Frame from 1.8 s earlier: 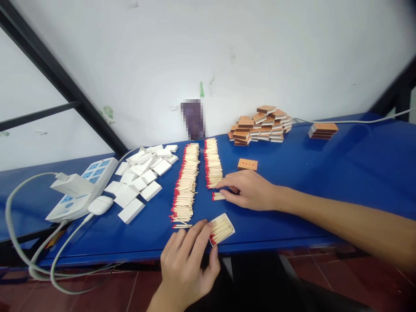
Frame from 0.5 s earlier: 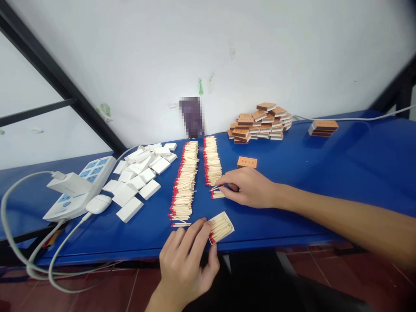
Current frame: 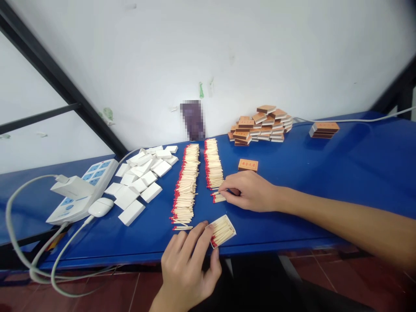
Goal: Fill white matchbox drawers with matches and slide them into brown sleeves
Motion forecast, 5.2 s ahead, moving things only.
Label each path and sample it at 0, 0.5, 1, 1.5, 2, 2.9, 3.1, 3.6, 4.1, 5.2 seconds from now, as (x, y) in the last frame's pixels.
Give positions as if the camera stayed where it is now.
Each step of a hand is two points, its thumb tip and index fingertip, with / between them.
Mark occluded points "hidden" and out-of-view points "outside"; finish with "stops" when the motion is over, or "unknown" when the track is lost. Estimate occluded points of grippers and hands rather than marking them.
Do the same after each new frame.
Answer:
right hand: (223, 192)/(225, 198) (223, 195)/(217, 198) (224, 193)/(215, 195) (229, 192)/(218, 194) (233, 192)/(223, 193) (228, 191)/(218, 191) (227, 190)/(217, 191) (227, 190)/(218, 190) (227, 191)/(219, 193) (226, 194)/(218, 199)

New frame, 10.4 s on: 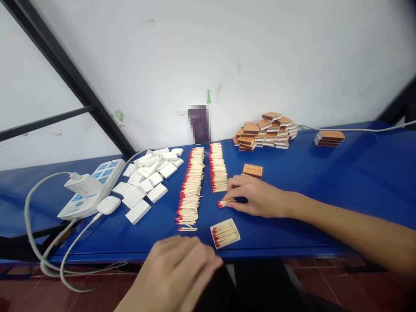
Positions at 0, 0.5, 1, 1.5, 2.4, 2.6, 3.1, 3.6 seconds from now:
small bunch of red-tipped matches: (226, 203) (225, 205) (225, 208) (228, 211) (225, 233) (224, 231) (222, 238) (223, 236)
left hand: (210, 272)/(219, 288) (214, 256)/(206, 224) (214, 256)/(208, 226) (217, 256)/(214, 236) (216, 251)/(212, 232) stops
right hand: (227, 206)/(223, 206) (226, 207)/(224, 209) (228, 210)/(222, 211) (228, 213)/(224, 215) (229, 238)/(223, 242) (226, 238)/(221, 242) (224, 241)/(220, 241) (231, 222)/(221, 227)

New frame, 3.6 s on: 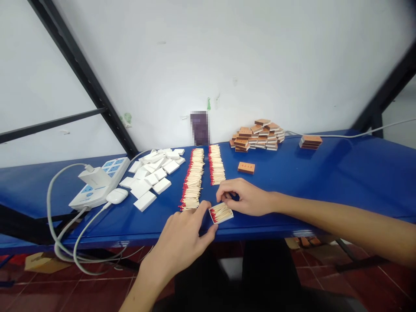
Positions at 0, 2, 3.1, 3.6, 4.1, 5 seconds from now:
right hand: (228, 201)/(220, 205) (226, 182)/(228, 188) (228, 182)/(233, 186) (225, 179)/(223, 180) (223, 180)/(220, 184) (225, 182)/(220, 185)

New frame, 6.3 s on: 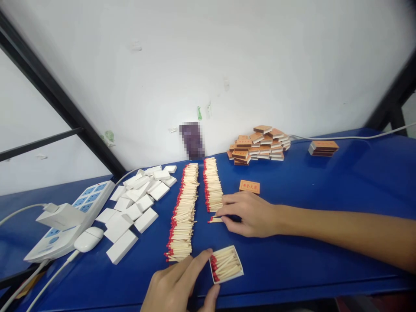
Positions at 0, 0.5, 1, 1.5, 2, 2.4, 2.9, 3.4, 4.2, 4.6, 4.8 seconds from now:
right hand: (224, 218)/(220, 221) (223, 216)/(219, 218) (225, 216)/(223, 220) (225, 218)/(223, 223) (225, 220)/(221, 224) (225, 226)/(223, 232) (223, 229)/(221, 231) (222, 228)/(220, 231) (221, 227)/(222, 230) (222, 224)/(224, 229) (222, 224)/(225, 228)

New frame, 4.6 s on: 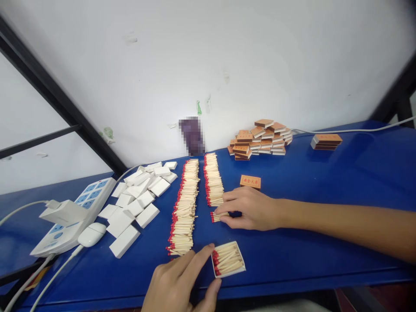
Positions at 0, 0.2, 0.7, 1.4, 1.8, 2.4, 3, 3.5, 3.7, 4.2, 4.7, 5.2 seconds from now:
white matchbox drawer with matches: (228, 259) (228, 260) (228, 260) (229, 259) (228, 260) (228, 260) (228, 259) (228, 260) (228, 260) (226, 258) (224, 257) (216, 262)
small bunch of red-tipped matches: (219, 216) (219, 216) (219, 216) (220, 217) (220, 217) (221, 219) (222, 222) (221, 223) (222, 223) (228, 225) (225, 241) (217, 258)
right hand: (223, 218)/(224, 223) (223, 219)/(225, 223) (223, 215)/(223, 216) (222, 220)/(224, 222) (222, 220)/(224, 222) (224, 224)/(221, 218) (222, 226)/(222, 225) (223, 228)/(222, 224) (223, 229)/(224, 226) (236, 229)/(240, 228) (234, 248)/(241, 244) (226, 266)/(241, 272)

